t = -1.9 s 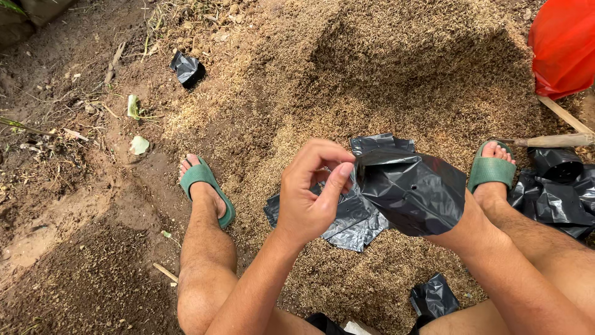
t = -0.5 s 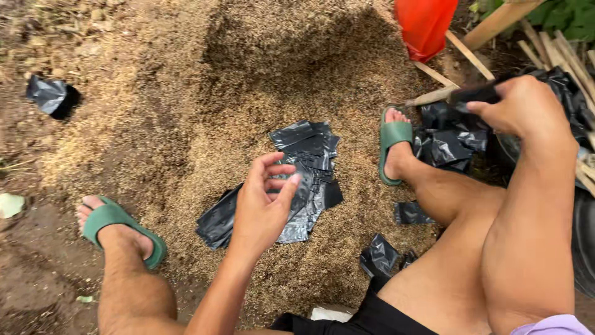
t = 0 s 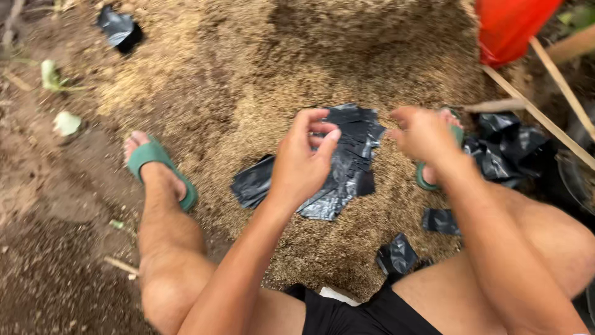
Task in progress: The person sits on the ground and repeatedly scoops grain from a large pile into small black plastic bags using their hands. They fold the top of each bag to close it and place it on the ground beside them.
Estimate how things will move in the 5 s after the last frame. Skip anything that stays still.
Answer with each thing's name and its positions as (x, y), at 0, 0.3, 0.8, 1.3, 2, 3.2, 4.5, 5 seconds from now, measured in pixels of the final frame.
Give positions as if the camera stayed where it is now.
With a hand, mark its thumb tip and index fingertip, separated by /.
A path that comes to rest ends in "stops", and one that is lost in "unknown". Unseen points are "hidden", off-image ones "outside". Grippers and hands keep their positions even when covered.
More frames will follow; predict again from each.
small black plastic bag: hidden hidden (350, 141) (353, 107) (329, 142) (338, 133) stops
left hand: (336, 134)/(325, 114) (337, 112)/(323, 92) (346, 132)/(307, 96) (312, 129)/(311, 122) (332, 143)/(324, 149) (327, 145)/(321, 127) (310, 133)/(309, 115) (313, 139)/(309, 131)
right hand: (389, 134)/(395, 116) (326, 179)/(332, 160) (365, 139)/(365, 130) (393, 94)/(397, 84) (341, 148)/(340, 137) (356, 139)/(357, 120) (356, 127)/(362, 123) (355, 130)/(360, 112)

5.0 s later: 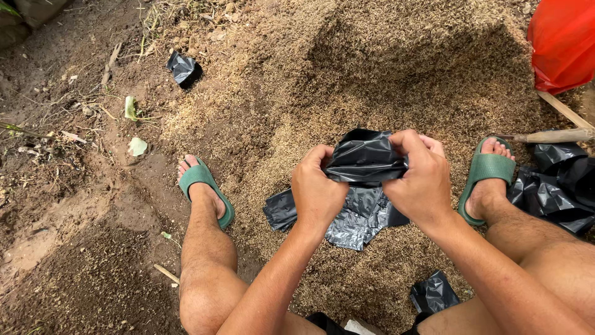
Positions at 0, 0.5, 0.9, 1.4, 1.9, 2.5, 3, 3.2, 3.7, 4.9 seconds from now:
small black plastic bag: (365, 159) (365, 159) (367, 167) (372, 152) (377, 149) (392, 146) (401, 158) (399, 178) (397, 184) (393, 177)
left hand: (342, 168)/(338, 160) (341, 168)/(337, 164) (341, 173)/(339, 163) (350, 164)/(346, 154) (370, 180)/(375, 152) (384, 187)/(384, 176) (403, 211)/(399, 198) (351, 161)/(351, 142) (344, 156)/(349, 151) (345, 161)/(343, 147)
right hand: (384, 161)/(389, 144) (387, 163)/(391, 145) (391, 162)/(392, 155) (365, 179)/(364, 170) (363, 171)/(362, 165) (377, 167)/(367, 136) (383, 168)/(379, 149) (379, 185)/(372, 164) (381, 202)/(372, 177) (394, 192)/(384, 174)

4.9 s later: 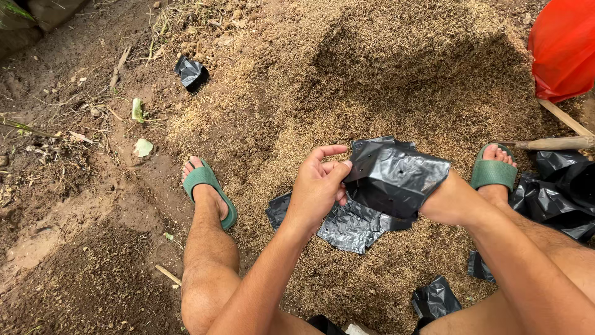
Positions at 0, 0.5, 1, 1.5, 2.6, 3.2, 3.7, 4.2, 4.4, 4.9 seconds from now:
small black plastic bag: (395, 181) (391, 180) (392, 193) (435, 172) hidden hidden hidden hidden hidden hidden
small black plastic bag: hidden hidden hidden hidden hidden (373, 196) (367, 192) (394, 152) (372, 152) (381, 158)
left hand: (348, 164)/(347, 150) (341, 153)/(342, 142) (353, 169)/(356, 158) (375, 184)/(375, 168) (283, 104)/(307, 115) (288, 107)/(303, 112) (355, 194)/(356, 189) (354, 165)/(355, 160) (348, 160)/(347, 156) (343, 161)/(349, 157)
right hand: (396, 196)/(386, 178) (410, 209)/(387, 183) (381, 216)/(368, 193) (454, 208)/(452, 194) (357, 222)/(363, 198) (366, 211)/(361, 205) (377, 188)/(376, 184) (433, 137)/(401, 137) (414, 140)/(395, 134) (411, 150)/(409, 132)

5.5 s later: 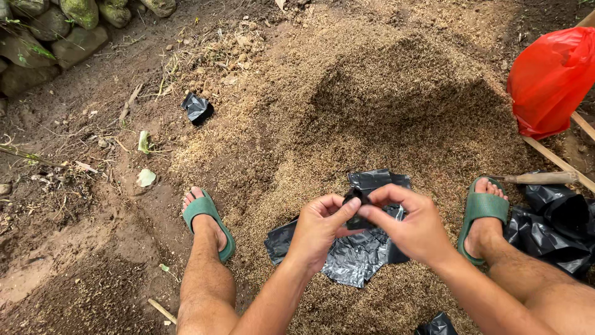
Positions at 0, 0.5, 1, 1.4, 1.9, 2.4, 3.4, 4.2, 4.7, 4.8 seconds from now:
small black plastic bag: (358, 208) (363, 195) (362, 198) (365, 200) (369, 195) (372, 196) (374, 197) (385, 191) (392, 204) (393, 208)
left hand: (354, 202)/(350, 210) (357, 204)/(347, 199) (343, 211)/(345, 191) (344, 209)/(335, 185) (338, 194)/(338, 182) (344, 203)/(347, 187) (354, 209)/(345, 188) (372, 222)/(380, 199) (412, 245)/(415, 230) (423, 258)/(430, 241)
right hand: (364, 213)/(368, 202) (375, 204)/(371, 197) (386, 207)/(382, 184) (391, 205)/(391, 192) (393, 192)/(393, 182) (389, 191)/(394, 175) (402, 201)/(394, 188) (372, 221)/(368, 212) (389, 232)/(381, 214) (389, 233)/(381, 213)

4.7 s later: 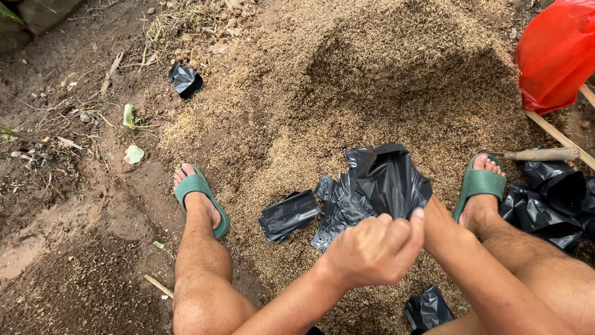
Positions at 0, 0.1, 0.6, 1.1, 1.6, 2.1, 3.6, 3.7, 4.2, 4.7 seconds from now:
small black plastic bag: (390, 181) (391, 185) (404, 210) (397, 195) (392, 198) (400, 204) (415, 196) (415, 200) stops
left hand: (409, 224)/(414, 209) (421, 237)/(429, 220) (359, 185)/(367, 179) (340, 171)/(340, 170) (344, 179)/(339, 165) (353, 185)/(347, 170) (362, 186)/(364, 198) (360, 184)/(362, 194) (362, 184)/(362, 193) (363, 191)/(359, 195)
right hand: (385, 210)/(378, 191) (385, 210)/(378, 191) (388, 220)/(380, 199) (403, 219)/(394, 180) (405, 205)/(395, 187) (401, 208)/(392, 195) (415, 212)/(405, 196) (412, 216)/(401, 200) (416, 222)/(405, 202) (435, 222)/(425, 200)

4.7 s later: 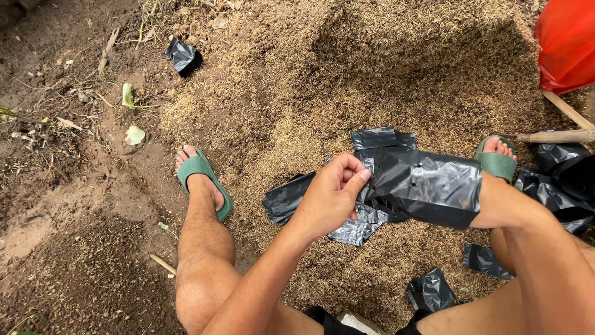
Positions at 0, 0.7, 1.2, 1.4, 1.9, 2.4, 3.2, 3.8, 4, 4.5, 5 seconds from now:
small black plastic bag: (421, 187) (417, 193) (420, 187) (422, 185) (419, 189) (410, 171) hidden hidden hidden hidden hidden
small black plastic bag: hidden hidden hidden hidden hidden hidden hidden hidden hidden (399, 132) (363, 165)
left hand: (369, 173)/(365, 177) (367, 175)/(363, 181) (369, 175)/(366, 180) (367, 174)/(363, 179) (365, 172)/(362, 177) (352, 162)/(351, 168) (370, 189)/(364, 179) (364, 158)/(356, 150) (365, 157)/(357, 149) (370, 156)/(363, 142) (365, 165)/(355, 172)
right hand: (441, 206)/(432, 183) (421, 208)/(408, 195) (421, 194)/(407, 184) (429, 186)/(414, 179) (423, 190)/(406, 182) (450, 181)/(425, 166) (593, 167)/outside (358, 198)/(362, 181) (366, 184)/(372, 185) (451, 115)/(439, 111) (371, 181)/(372, 168)

